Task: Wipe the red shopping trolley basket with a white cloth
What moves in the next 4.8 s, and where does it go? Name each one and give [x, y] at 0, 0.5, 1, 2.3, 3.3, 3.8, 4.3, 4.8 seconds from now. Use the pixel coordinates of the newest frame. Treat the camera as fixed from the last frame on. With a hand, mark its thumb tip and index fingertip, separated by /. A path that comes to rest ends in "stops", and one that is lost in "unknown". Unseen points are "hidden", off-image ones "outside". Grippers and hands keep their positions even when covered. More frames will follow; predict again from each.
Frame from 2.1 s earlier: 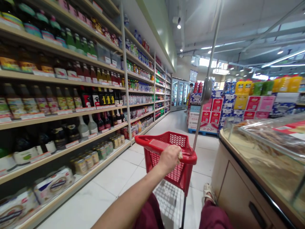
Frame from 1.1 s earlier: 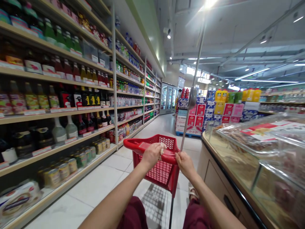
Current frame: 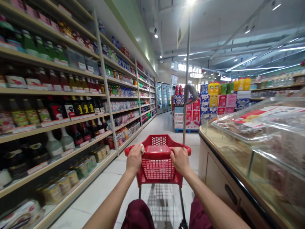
white cloth: [142, 149] [144, 149] [163, 150] [178, 149] [152, 146] [149, 148] [154, 150] [141, 148]
left hand: [145, 151]/[149, 146] [141, 150]/[145, 146] [158, 152]/[162, 148] [177, 154]/[181, 150] [153, 152]/[159, 147] [149, 152]/[155, 147] [146, 155]/[152, 149] [141, 153]/[145, 147]
right hand: [172, 151]/[170, 151] [171, 152]/[169, 151] [173, 152]/[170, 151] [186, 147]/[184, 141] [179, 147]/[177, 141] [177, 149]/[175, 144] [178, 150]/[175, 145] [178, 152]/[175, 148]

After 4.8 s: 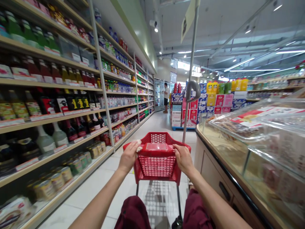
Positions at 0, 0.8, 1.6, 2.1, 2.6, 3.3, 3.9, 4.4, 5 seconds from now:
white cloth: [138, 145] [146, 144] [173, 145] [177, 146] [167, 145] [183, 141] [172, 140] [182, 138] [161, 139]
left hand: [138, 150]/[143, 144] [150, 149]/[154, 143] unknown
right hand: [176, 150]/[173, 146] [176, 150]/[172, 146] [173, 146]/[171, 144] [179, 150]/[174, 145] [171, 153]/[165, 146] [181, 148]/[176, 141] [175, 148]/[171, 142] [177, 144]/[174, 139] [165, 147]/[161, 141]

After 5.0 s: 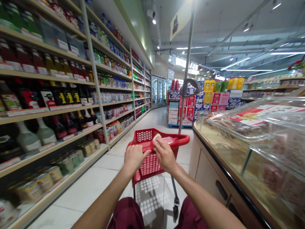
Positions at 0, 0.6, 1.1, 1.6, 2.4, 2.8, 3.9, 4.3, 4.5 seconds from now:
red shopping trolley: [153, 158] [153, 156] [152, 155] [156, 156] [156, 157] [157, 157] stops
white cloth: [157, 138] [161, 144] [178, 144] [168, 147] [170, 149] [172, 150] [199, 139] [181, 151] [179, 161]
left hand: [150, 150]/[143, 151] [162, 155]/[155, 152] [167, 160]/[162, 148] [153, 165]/[152, 153] [152, 170]/[154, 156] [160, 166]/[158, 156] [149, 168]/[151, 157] [161, 164]/[160, 151] [177, 165]/[177, 165]
right hand: [161, 147]/[157, 140] [166, 146]/[161, 142] [182, 154]/[176, 146] [172, 155]/[166, 149] [177, 156]/[170, 149] [180, 156]/[174, 148] [201, 148]/[197, 140] [193, 158]/[189, 152] [188, 158]/[184, 152]

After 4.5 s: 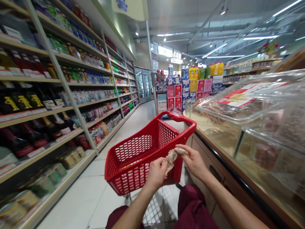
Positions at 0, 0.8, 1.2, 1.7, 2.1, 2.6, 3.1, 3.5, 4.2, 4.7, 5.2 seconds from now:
white cloth: [172, 158] [188, 130] [183, 130] [180, 135] [177, 135] [167, 144] [170, 168] [166, 168] [124, 191] [139, 175] [151, 160]
left hand: [170, 162]/[170, 161] [146, 162]/[144, 153] [143, 169]/[143, 158] [142, 171]/[143, 159] [142, 172]/[142, 159] [140, 173]/[141, 160] [140, 174]/[141, 160] [123, 179]/[123, 166] [97, 200]/[108, 178] [116, 187]/[124, 169] [130, 179]/[134, 163]
right hand: [180, 153]/[175, 147] [189, 135]/[184, 131] [184, 139]/[179, 137] [182, 146]/[177, 145] [175, 137]/[170, 135] [168, 145]/[164, 142] [173, 163]/[168, 158] [168, 167]/[163, 163] [117, 203]/[114, 202] [138, 187]/[133, 184] [152, 175]/[147, 171]

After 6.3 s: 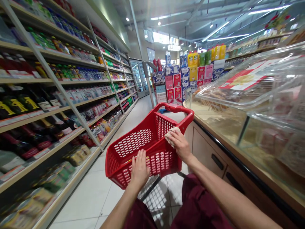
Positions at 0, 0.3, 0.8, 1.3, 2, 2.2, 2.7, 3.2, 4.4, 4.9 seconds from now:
red shopping trolley: [149, 148] [148, 149] [147, 150] [147, 150] [147, 151] [147, 150] [147, 150] [147, 151] [146, 143] [146, 141]
white cloth: [172, 135] [172, 143] [164, 137] [187, 115] [160, 141] [172, 127] [165, 136] [158, 142] [151, 141] [151, 141]
left hand: [144, 168]/[145, 153] [143, 170]/[145, 153] [144, 172]/[145, 154] [144, 172]/[145, 154] [144, 173]/[145, 155] [145, 173]/[146, 155] [145, 173]/[147, 155] [146, 173]/[147, 155] [144, 166]/[145, 149] [145, 162]/[144, 146]
right hand: [175, 147]/[169, 144] [180, 146]/[173, 144] [161, 142]/[161, 135] [184, 118]/[181, 119] [165, 139]/[161, 138] [171, 132]/[167, 131] [167, 137]/[163, 135] [161, 144]/[157, 142] [156, 141]/[152, 140] [153, 145]/[146, 140]

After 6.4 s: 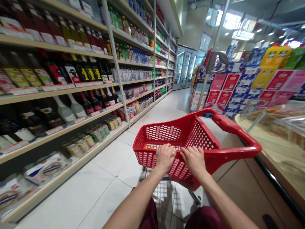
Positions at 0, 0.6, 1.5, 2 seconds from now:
white cloth: [172, 149] [170, 153] [156, 151] [152, 150]
left hand: [171, 152]/[172, 147] [164, 157]/[169, 149] [150, 155]/[154, 148] [151, 154]/[155, 147]

